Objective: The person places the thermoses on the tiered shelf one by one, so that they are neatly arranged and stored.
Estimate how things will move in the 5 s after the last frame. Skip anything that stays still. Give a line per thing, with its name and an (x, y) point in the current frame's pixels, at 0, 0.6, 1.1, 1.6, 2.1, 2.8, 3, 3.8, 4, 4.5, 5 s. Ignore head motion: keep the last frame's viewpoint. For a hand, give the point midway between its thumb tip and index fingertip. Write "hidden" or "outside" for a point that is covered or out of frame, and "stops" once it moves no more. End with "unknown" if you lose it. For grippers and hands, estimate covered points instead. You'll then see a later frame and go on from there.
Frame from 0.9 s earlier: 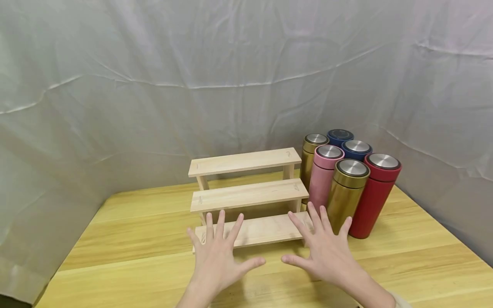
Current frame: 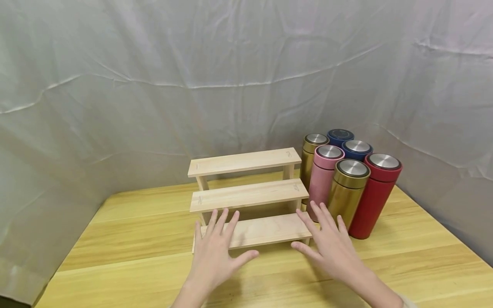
left hand: (250, 230) (245, 229) (241, 231) (227, 230) (215, 230) (203, 229) (203, 230) (203, 232) stops
right hand: (296, 226) (303, 223) (312, 221) (326, 222) (344, 222) (362, 221) (369, 220) (389, 210) (388, 205) (384, 198) (374, 195)

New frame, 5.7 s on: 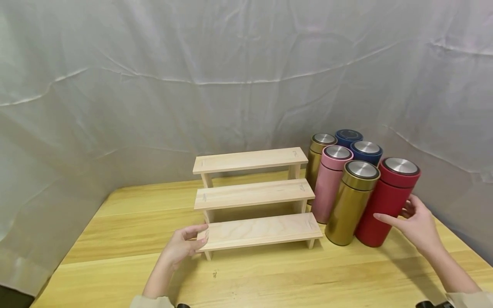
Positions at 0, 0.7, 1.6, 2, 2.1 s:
red thermos: (387, 202) (397, 207) (377, 202) (359, 195) (354, 193)
right hand: (389, 203) (397, 209) (376, 209) (357, 202) (352, 199)

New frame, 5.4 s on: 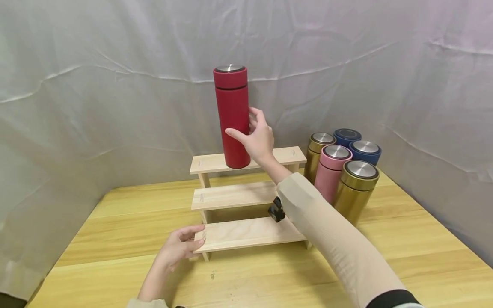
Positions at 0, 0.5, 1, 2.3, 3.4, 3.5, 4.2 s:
red thermos: (233, 115) (233, 116) (230, 116) (216, 117) stops
right hand: (239, 118) (240, 123) (240, 137) (240, 144) (261, 163) (264, 166) (280, 180)

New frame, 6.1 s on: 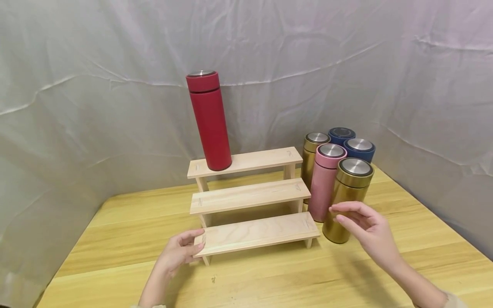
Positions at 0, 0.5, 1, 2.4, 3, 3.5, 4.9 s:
gold thermos: (347, 199) (347, 199) (347, 199) (349, 201) (354, 193) (354, 184) (316, 155)
right hand: (339, 214) (360, 215) (366, 206) (351, 201) (360, 197) (356, 187) (318, 155)

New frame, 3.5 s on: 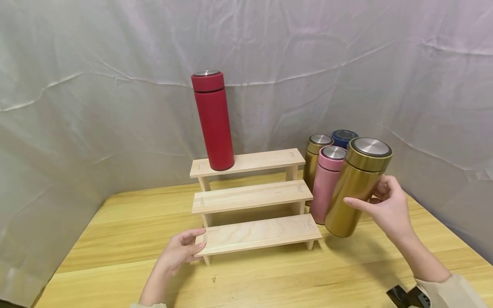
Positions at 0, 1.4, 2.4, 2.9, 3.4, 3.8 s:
gold thermos: (357, 187) (320, 157) (289, 126) (282, 118) (275, 115) (271, 114)
right hand: (359, 190) (322, 157) (291, 125) (284, 116) (278, 110) (273, 108)

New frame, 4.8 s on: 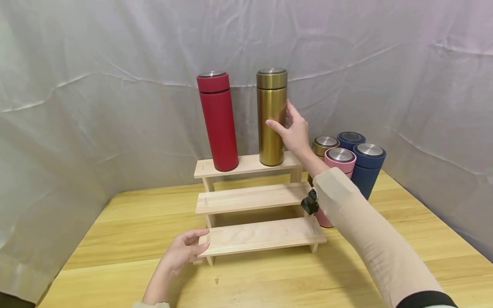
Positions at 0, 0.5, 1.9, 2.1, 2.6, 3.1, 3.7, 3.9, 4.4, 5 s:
right hand: (278, 109) (286, 113) (300, 140) (302, 144) (308, 153) (314, 166) (329, 180) (334, 184) (349, 195) (367, 200)

